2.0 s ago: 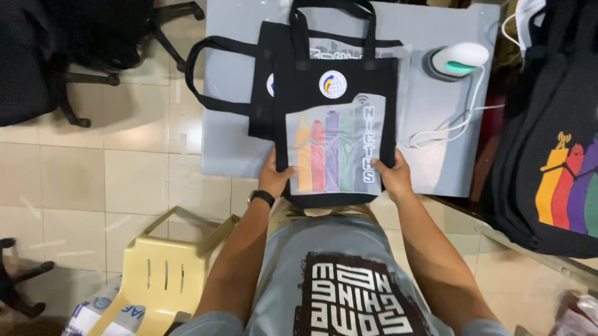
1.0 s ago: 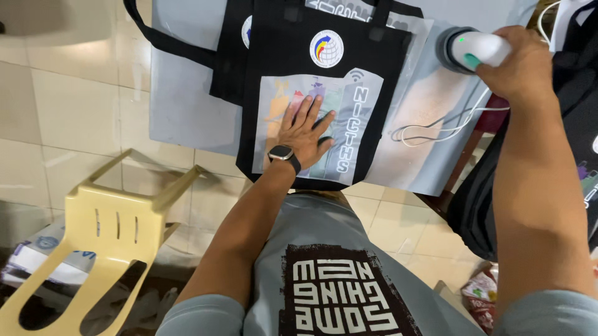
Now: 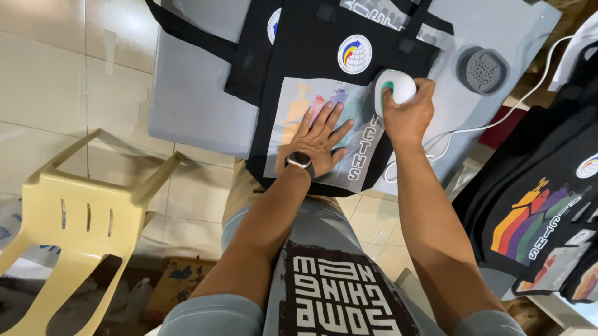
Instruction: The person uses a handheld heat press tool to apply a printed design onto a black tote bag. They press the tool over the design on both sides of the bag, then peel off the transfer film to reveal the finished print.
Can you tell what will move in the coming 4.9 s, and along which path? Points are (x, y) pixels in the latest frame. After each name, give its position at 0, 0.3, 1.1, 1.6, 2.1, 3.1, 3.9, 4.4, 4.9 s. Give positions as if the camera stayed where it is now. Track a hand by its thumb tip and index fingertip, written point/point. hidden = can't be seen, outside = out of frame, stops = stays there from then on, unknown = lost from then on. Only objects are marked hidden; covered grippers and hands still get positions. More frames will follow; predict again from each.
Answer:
white handheld heat press: (394, 91) (395, 88) (392, 94) (385, 110) (388, 102) (387, 95) (349, 106) (349, 109) (345, 112)
left hand: (346, 150)/(353, 120) (347, 150)/(353, 119) (348, 150)/(354, 119) (348, 150)/(353, 119) (349, 150)/(354, 119) (341, 155)/(346, 117) (317, 151)/(304, 114) stops
right hand: (388, 90)/(414, 83) (389, 87)/(416, 77) (386, 93)/(411, 80) (377, 111)/(402, 99) (382, 101)/(406, 88) (379, 96)/(406, 82) (341, 111)/(360, 91) (343, 114)/(361, 95) (338, 117)/(355, 101)

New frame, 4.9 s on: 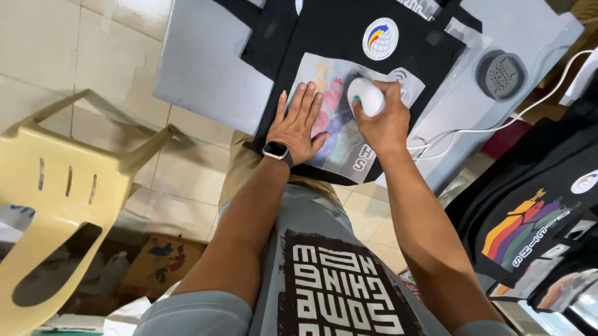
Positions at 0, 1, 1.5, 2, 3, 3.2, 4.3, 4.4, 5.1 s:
white handheld heat press: (365, 96) (355, 95) (349, 95) (348, 88) (367, 86) (395, 101) (382, 110) (365, 108) (336, 85)
right hand: (356, 102)/(377, 87) (346, 102)/(365, 83) (340, 101)/(358, 85) (339, 93)/(359, 77) (359, 91)/(379, 74) (387, 101)/(411, 88) (373, 112)/(398, 100) (358, 112)/(380, 96) (329, 93)/(346, 74)

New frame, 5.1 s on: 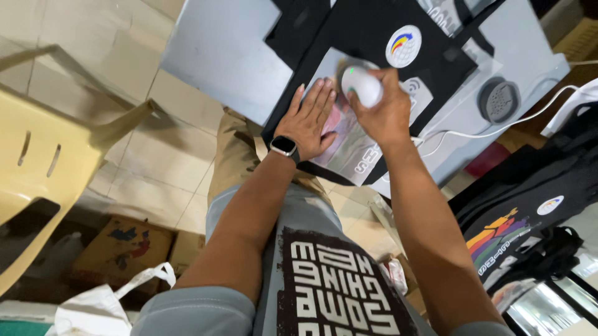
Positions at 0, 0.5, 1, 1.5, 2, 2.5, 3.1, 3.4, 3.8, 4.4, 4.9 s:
white handheld heat press: (361, 86) (356, 75) (354, 72) (354, 74) (408, 106) (415, 107) (472, 138) (523, 119) (518, 104) (522, 108) (522, 108)
right hand: (351, 93)/(373, 76) (345, 82)/(367, 62) (345, 78)/(365, 58) (346, 81)/(367, 61) (402, 106)/(428, 95) (409, 106)/(435, 99) (466, 139)/(493, 129) (519, 125)/(545, 111) (513, 108)/(538, 90) (466, 67)/(496, 43) (429, 135)/(456, 119)

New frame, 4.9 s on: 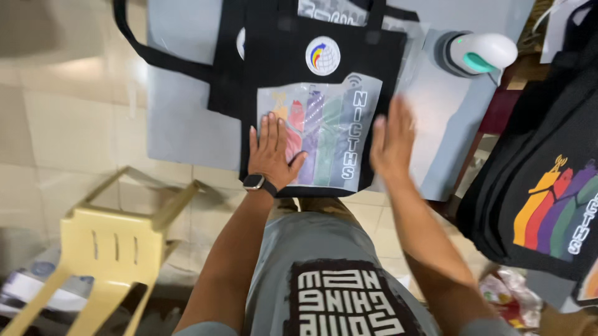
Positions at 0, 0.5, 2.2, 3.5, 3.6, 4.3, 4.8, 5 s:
white handheld heat press: (480, 53) (480, 53) (480, 53) (480, 53) (480, 53) (480, 53) (477, 54) (502, 59)
black printed tote bag: (318, 105) (315, 107) outside hidden hidden hidden hidden hidden
black printed tote bag: (227, 63) (227, 63) (227, 63) (227, 63) (227, 63) (311, 70) stops
translucent transfer film sheet: (332, 13) (332, 13) (332, 13) (332, 13) (332, 13) (349, 72) (360, 68) (360, 68)
left hand: (305, 154)/(281, 120) (268, 141)/(232, 117) outside (319, 186)/(312, 168) (294, 165)/(279, 140) (299, 165)/(283, 135) (311, 145)/(319, 117) (316, 150)/(321, 119)
right hand: (381, 122)/(396, 97) (365, 158)/(371, 163) outside (405, 238)/(406, 227) (394, 233)/(397, 224) (387, 127)/(402, 119) (474, 69)/(505, 24) (503, 78)/(528, 49)

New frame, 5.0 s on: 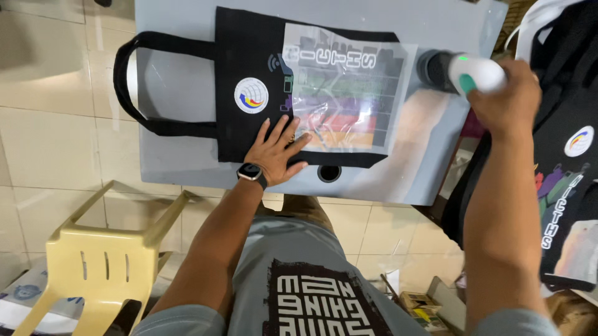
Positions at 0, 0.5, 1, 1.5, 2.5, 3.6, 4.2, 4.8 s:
white handheld heat press: (475, 75) (351, 118) (352, 111) (375, 68) (359, 73) (336, 98) (358, 109) (371, 111)
right hand: (476, 92)/(496, 66) (341, 125)/(363, 114) (344, 114)/(359, 95) (363, 75)/(384, 55) (351, 72)/(369, 55) (328, 100)/(343, 81) (355, 111)/(371, 96) (366, 110)/(383, 95)

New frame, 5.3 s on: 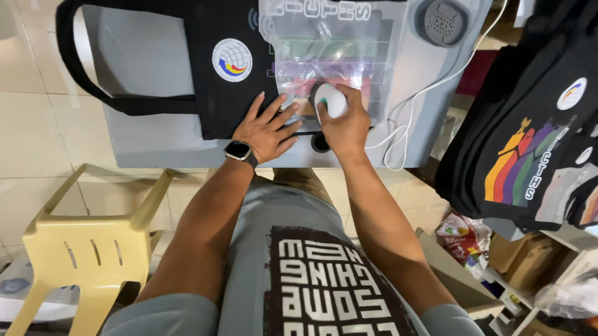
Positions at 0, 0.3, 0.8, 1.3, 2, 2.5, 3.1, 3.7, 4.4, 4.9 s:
white handheld heat press: (329, 101) (375, 67) (377, 46) (339, 65) (335, 99) (365, 86) (354, 101) (322, 97) (382, 79) (318, 93)
translucent transfer film sheet: (335, 51) (335, 51) (335, 51) (335, 51) (335, 51) (335, 51) (335, 51) (335, 51) (335, 51) (277, 64)
left hand: (299, 138)/(302, 121) (302, 137)/(304, 120) (299, 132)/(304, 117) (298, 133)/(304, 118) (299, 133)/(302, 120) (297, 135)/(302, 120) (297, 130)/(300, 120) (293, 132)/(299, 120) (293, 119)/(288, 116) (251, 120)/(245, 118)
right hand: (321, 103)/(339, 85) (367, 63)/(389, 50) (371, 39)/(392, 26) (332, 64)/(351, 48) (326, 100)/(344, 82) (359, 83)/(377, 69) (345, 104)/(364, 89) (315, 98)/(330, 82) (378, 78)/(411, 62) (310, 99)/(330, 75)

